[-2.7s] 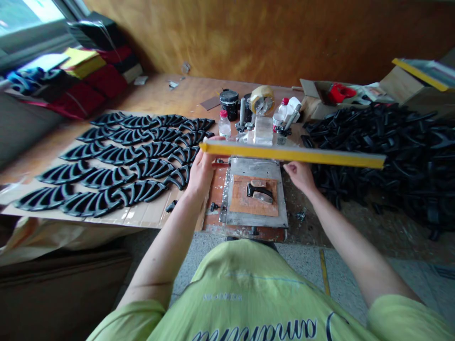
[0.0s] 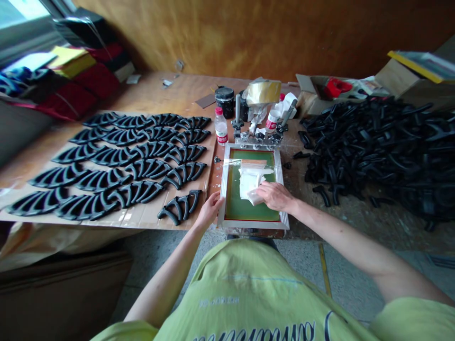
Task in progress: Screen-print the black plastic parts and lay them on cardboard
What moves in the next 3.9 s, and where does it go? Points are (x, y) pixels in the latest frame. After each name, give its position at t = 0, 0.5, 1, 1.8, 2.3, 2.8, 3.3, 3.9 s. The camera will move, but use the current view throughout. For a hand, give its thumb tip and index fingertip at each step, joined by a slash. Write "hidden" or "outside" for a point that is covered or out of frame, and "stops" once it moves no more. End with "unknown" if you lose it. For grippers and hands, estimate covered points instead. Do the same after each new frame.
yellow-edged printing screen: (252, 186) (252, 186) (276, 157) (285, 116) stops
ink-covered squeegee: (256, 195) (257, 180) (261, 132) hidden hidden hidden hidden hidden
black plastic handle: hidden hidden (259, 189) (191, 208) (153, 218) (140, 213) stops
left hand: (224, 198)/(223, 193) (224, 197)/(222, 193) (200, 141)/(218, 142) (190, 202)/(198, 209) (168, 211)/(171, 224) (196, 210)/(188, 204) (194, 210)/(187, 208) (184, 210)/(170, 206)
right hand: (264, 195)/(259, 197) (255, 187)/(252, 182) (287, 160)/(282, 162) (298, 184)/(295, 181) (318, 195)/(321, 184) (319, 195)/(323, 184) (319, 195)/(324, 184) (321, 194)/(325, 188)

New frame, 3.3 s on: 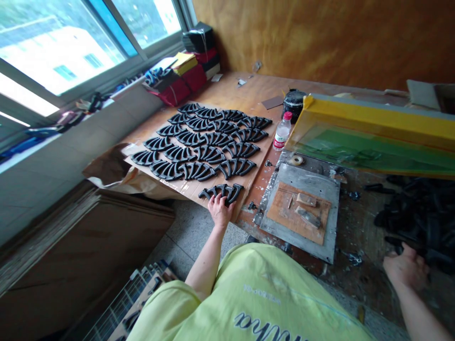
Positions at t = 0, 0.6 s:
left hand: (234, 202)/(228, 198) (226, 199)/(216, 191)

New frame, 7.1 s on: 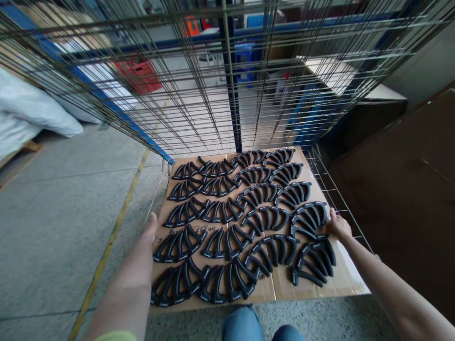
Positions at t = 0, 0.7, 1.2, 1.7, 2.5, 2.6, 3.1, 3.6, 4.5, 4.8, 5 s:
hinged wire rack shelf: (233, 90) (233, 90) (225, 111) (233, 189) (238, 196) (239, 196) (243, 198) (243, 206) (243, 212) (242, 214) (241, 219)

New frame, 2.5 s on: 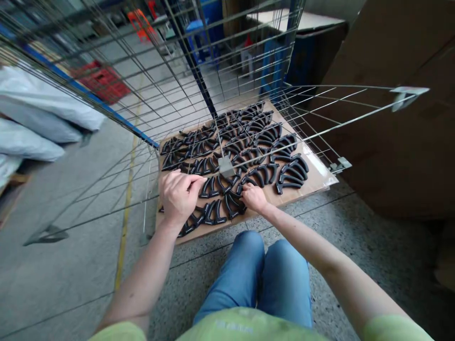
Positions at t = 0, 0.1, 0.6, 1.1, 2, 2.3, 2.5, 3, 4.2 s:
hinged wire rack shelf: (220, 147) (221, 147) (224, 147) (225, 152) (229, 162) (228, 164) (228, 165) (228, 150) (346, 39)
bare taped cardboard sheet: (398, 123) (398, 123) (398, 123) (398, 123) (398, 123) (398, 123) (398, 123) (398, 123) (412, 113)
left hand: (204, 179)/(202, 182) (206, 182)/(204, 185) (209, 186)/(207, 188) (214, 190)/(211, 193) (232, 207)/(229, 211) (232, 207)/(229, 211) (232, 205)/(230, 208) (247, 196)/(243, 202) (445, 84)/(430, 97)
right hand: (241, 199)/(244, 198) (240, 199)/(244, 198) (242, 194)/(244, 196) (241, 195)/(244, 195) (267, 199)/(270, 201) (269, 198)/(269, 198) (273, 199)/(271, 195) (310, 200)/(304, 201) outside

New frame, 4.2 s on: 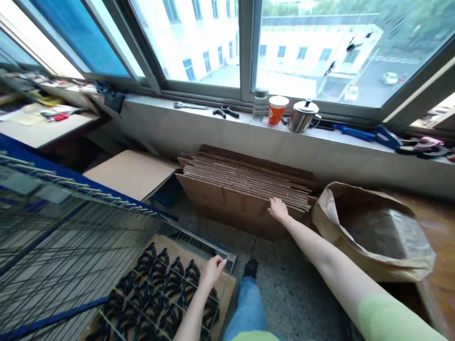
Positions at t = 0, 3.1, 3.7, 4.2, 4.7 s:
bare taped cardboard sheet: (238, 208) hidden outside hidden hidden
left hand: (224, 260)/(224, 267) outside outside unknown

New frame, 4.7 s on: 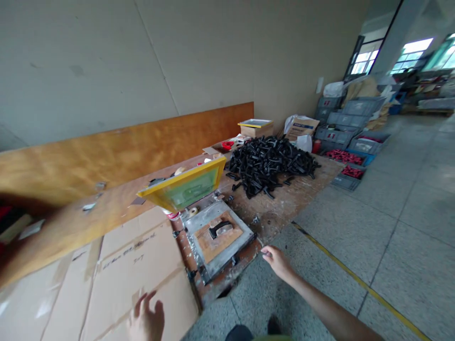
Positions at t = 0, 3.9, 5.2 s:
left hand: (166, 286)/(167, 280) (261, 169)/(258, 169) (309, 180)/(304, 185)
right hand: (264, 257)/(259, 254) (283, 161)/(282, 163) (308, 150)/(308, 150)

